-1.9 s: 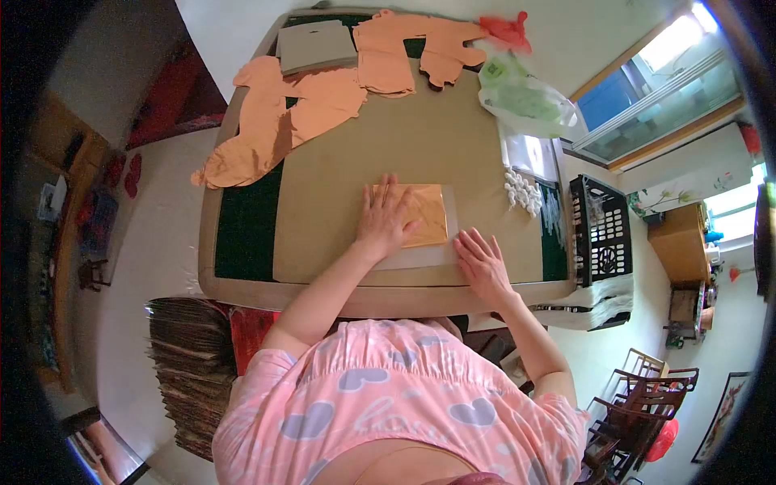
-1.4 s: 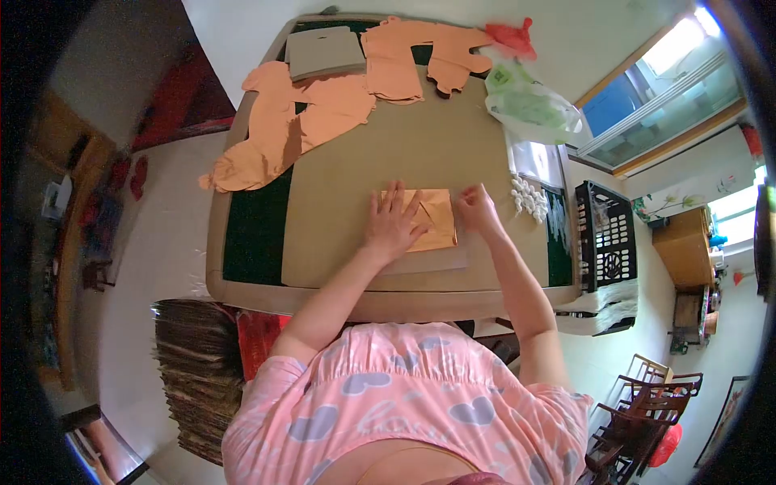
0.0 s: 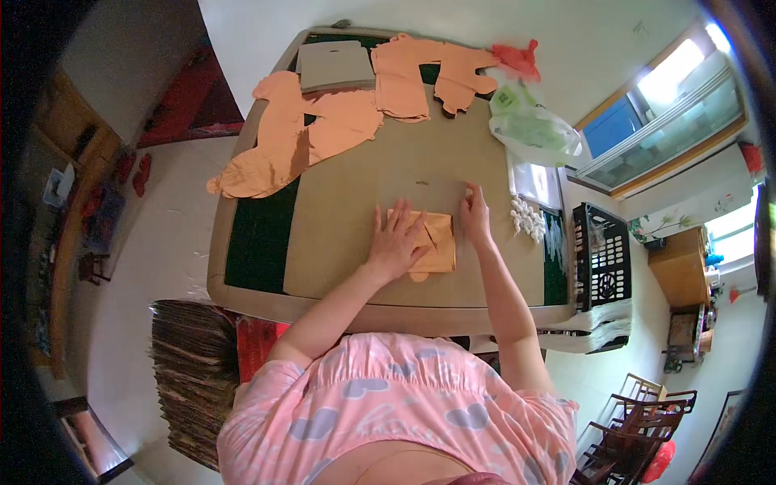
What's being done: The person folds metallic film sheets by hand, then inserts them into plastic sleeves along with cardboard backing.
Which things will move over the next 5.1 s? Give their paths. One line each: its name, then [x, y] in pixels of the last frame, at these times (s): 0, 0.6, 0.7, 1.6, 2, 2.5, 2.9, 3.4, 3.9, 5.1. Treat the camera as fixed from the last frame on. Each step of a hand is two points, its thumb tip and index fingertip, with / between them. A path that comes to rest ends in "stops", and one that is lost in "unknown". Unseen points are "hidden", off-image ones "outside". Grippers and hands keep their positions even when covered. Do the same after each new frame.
folded rose-gold foil sheet: [424, 241] [426, 236] [422, 236] [413, 229] [425, 226] [417, 229] [420, 227] [428, 228] stops
left hand: [427, 247]/[422, 211] [425, 242]/[418, 209] [426, 240]/[419, 208] [399, 223]/[390, 194] [427, 237]/[422, 204] [409, 236]/[402, 202] [417, 244]/[420, 211] [426, 261]/[424, 220] [423, 252]/[424, 216] [421, 242]/[425, 220]
right hand: [464, 199]/[468, 185] [449, 220]/[452, 199] [430, 233]/[433, 210] [431, 227]/[434, 204] unknown

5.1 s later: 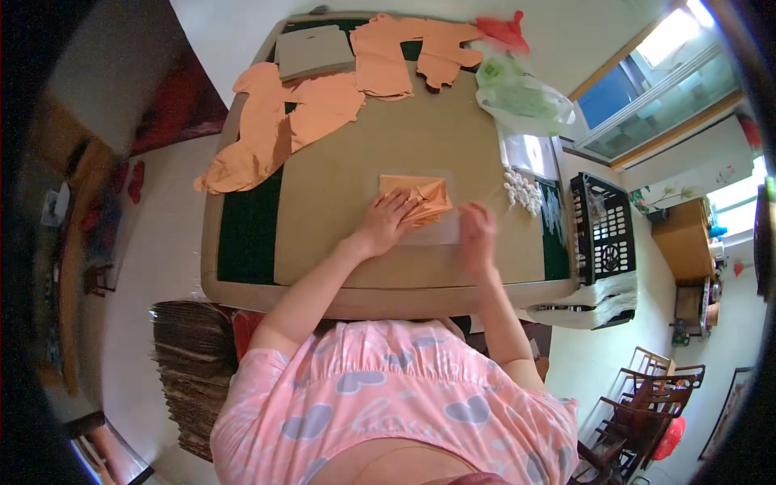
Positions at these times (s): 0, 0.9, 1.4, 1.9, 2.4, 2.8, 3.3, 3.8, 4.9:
folded rose-gold foil sheet: [418, 200] [419, 202] [413, 204] [417, 201] [418, 204] [418, 204] [418, 204] [418, 204] [466, 233]
grey cardboard backing: [415, 207] [415, 207] [415, 207] [415, 207] [415, 207] [415, 207] [415, 207] [415, 207] [461, 235]
clear plastic sleeve with printed text: hidden hidden hidden hidden [524, 150] [527, 152] [401, 138] [409, 136] [387, 147]
left hand: [410, 221]/[414, 198] [414, 228]/[420, 201] [411, 228]/[417, 202] [426, 209]/[426, 181] [430, 218]/[429, 187] [432, 221]/[428, 188] [430, 219]/[429, 186] [431, 218]/[427, 186] [393, 184]/[388, 177]
right hand: [465, 215]/[469, 207] [455, 226]/[448, 218] [428, 205]/[431, 182] [428, 207]/[431, 185] [514, 152]/[517, 152] [522, 142]/[523, 141] [430, 160]/[427, 157] [456, 166]/[459, 166] [495, 225]/[498, 224]

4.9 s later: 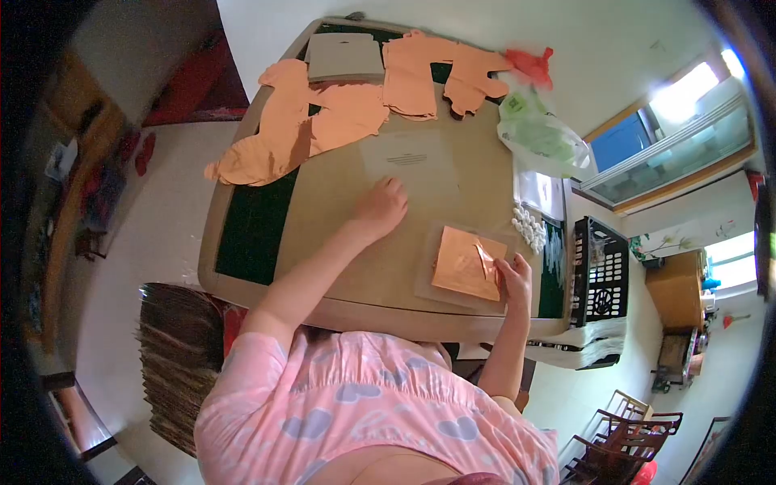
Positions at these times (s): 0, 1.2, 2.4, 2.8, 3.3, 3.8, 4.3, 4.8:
folded rose-gold foil sheet: [469, 263] [426, 244] [426, 239] [414, 216] [426, 205] [431, 202] stops
grey cardboard backing: [464, 264] [423, 248] [420, 242] [407, 216] [419, 203] [424, 198] stops
clear plastic sleeve with printed text: [406, 167] [415, 174] [423, 182] [410, 186] [423, 195] [425, 193] [424, 195] [422, 203]
left hand: [406, 205]/[402, 197] [419, 202]/[417, 196] [421, 220]/[421, 212] [381, 196]/[405, 188] [413, 231]/[421, 221] [417, 225]/[421, 229] [422, 222]/[429, 221] [430, 270]/[429, 271]
right hand: [498, 259]/[501, 258] [449, 235]/[473, 216] [444, 276]/[431, 245] [436, 257]/[424, 228] [441, 245]/[433, 217] [441, 246]/[438, 227] [440, 240]/[439, 234] [436, 241]/[436, 234]

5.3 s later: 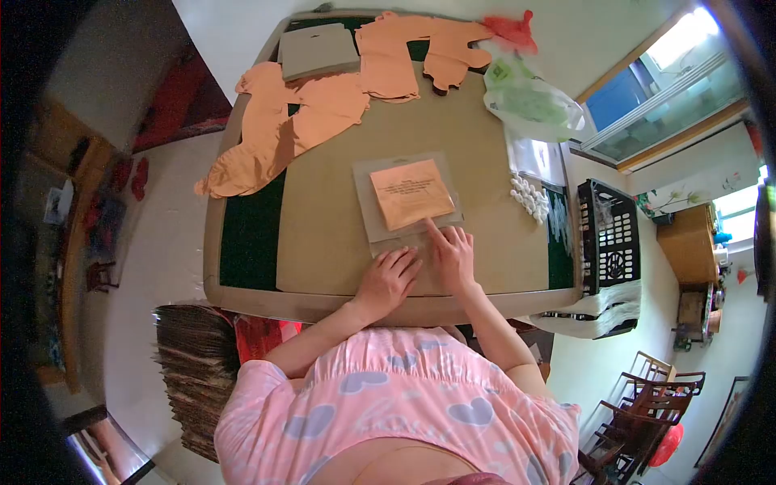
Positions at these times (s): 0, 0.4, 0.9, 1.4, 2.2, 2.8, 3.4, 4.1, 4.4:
thin clear plastic straw: hidden hidden [550, 228] [491, 246] [459, 219] [459, 225] [458, 211] hidden hidden
right hand: [435, 243]/[429, 221] [435, 249]/[430, 226] [548, 235]/[551, 240] [502, 255]/[504, 256] [461, 230]/[468, 237] [465, 247]/[461, 236] [466, 227]/[468, 229] [460, 235]/[459, 238] [464, 234]/[464, 238]

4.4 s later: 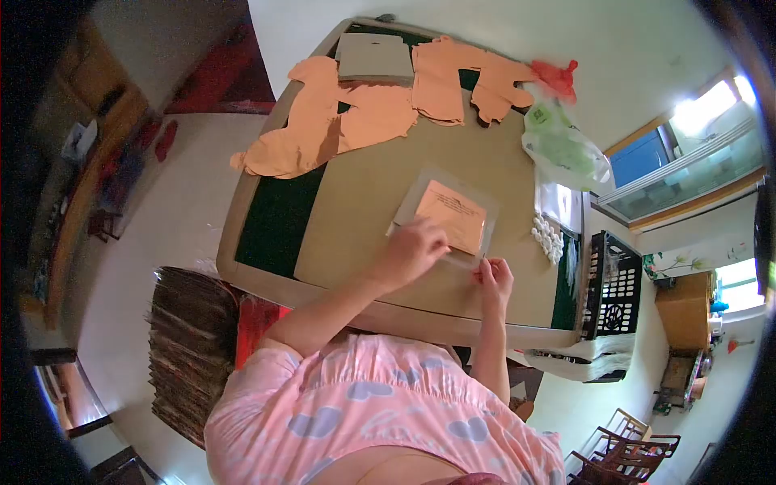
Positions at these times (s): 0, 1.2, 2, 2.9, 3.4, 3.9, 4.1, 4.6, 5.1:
left hand: [443, 248]/[437, 249] [473, 261]/[468, 257] [203, 168]/[198, 156] [415, 244]/[414, 235] [422, 235]/[418, 231] [416, 230]/[417, 224] [415, 229]/[417, 224] [415, 225]/[412, 216] [424, 212]/[416, 202]
right hand: [485, 261]/[484, 264] [480, 253]/[480, 255] [493, 259]/[494, 259] [492, 261]/[493, 258] [489, 253]/[494, 255] [500, 260]/[501, 256] [497, 257]/[500, 246] [468, 265]/[474, 247] [473, 267]/[480, 250]

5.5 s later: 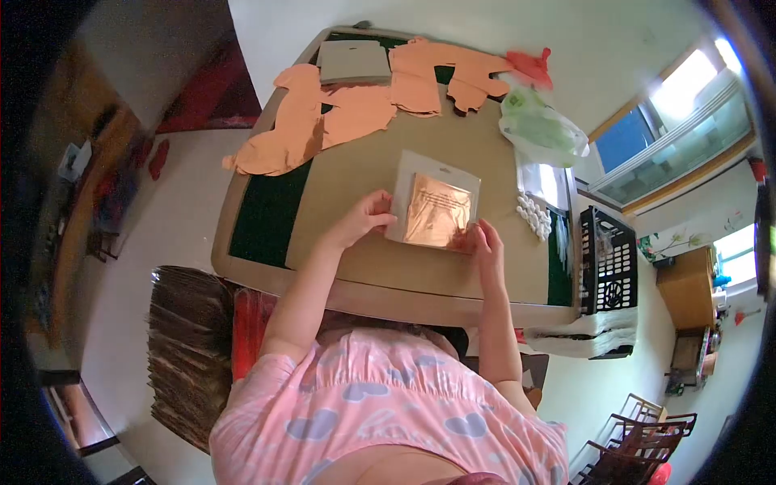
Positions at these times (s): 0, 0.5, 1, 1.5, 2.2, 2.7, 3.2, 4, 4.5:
folded rose-gold foil sheet: [438, 212] [424, 208] [394, 208] [286, 225] hidden hidden hidden hidden hidden
grey cardboard backing: [433, 204] [423, 201] [392, 200] [280, 221] hidden hidden hidden hidden hidden
clear plastic sleeve with printed text: [433, 204] [423, 201] [392, 200] [280, 221] [164, 321] hidden hidden hidden hidden
rose-gold foil sheet shaped like a 4: [310, 121] [310, 121] [310, 121] [310, 121] [310, 121] [310, 121] [317, 120] [393, 192] [425, 196]
left hand: [394, 219]/[396, 206] [365, 216]/[368, 205] [340, 211]/[344, 199] [194, 296]/[190, 295] [192, 345]/[188, 337] [216, 267]/[214, 262] [380, 157]/[373, 134] [385, 237]/[384, 214] [376, 151]/[365, 131]
right hand: [477, 228]/[478, 219] [458, 241]/[452, 244] [457, 194]/[453, 182] [353, 210]/[351, 201] [198, 332]/[181, 309] [287, 210]/[272, 202] [423, 176]/[417, 171] [427, 185]/[427, 166] [460, 204]/[466, 184]

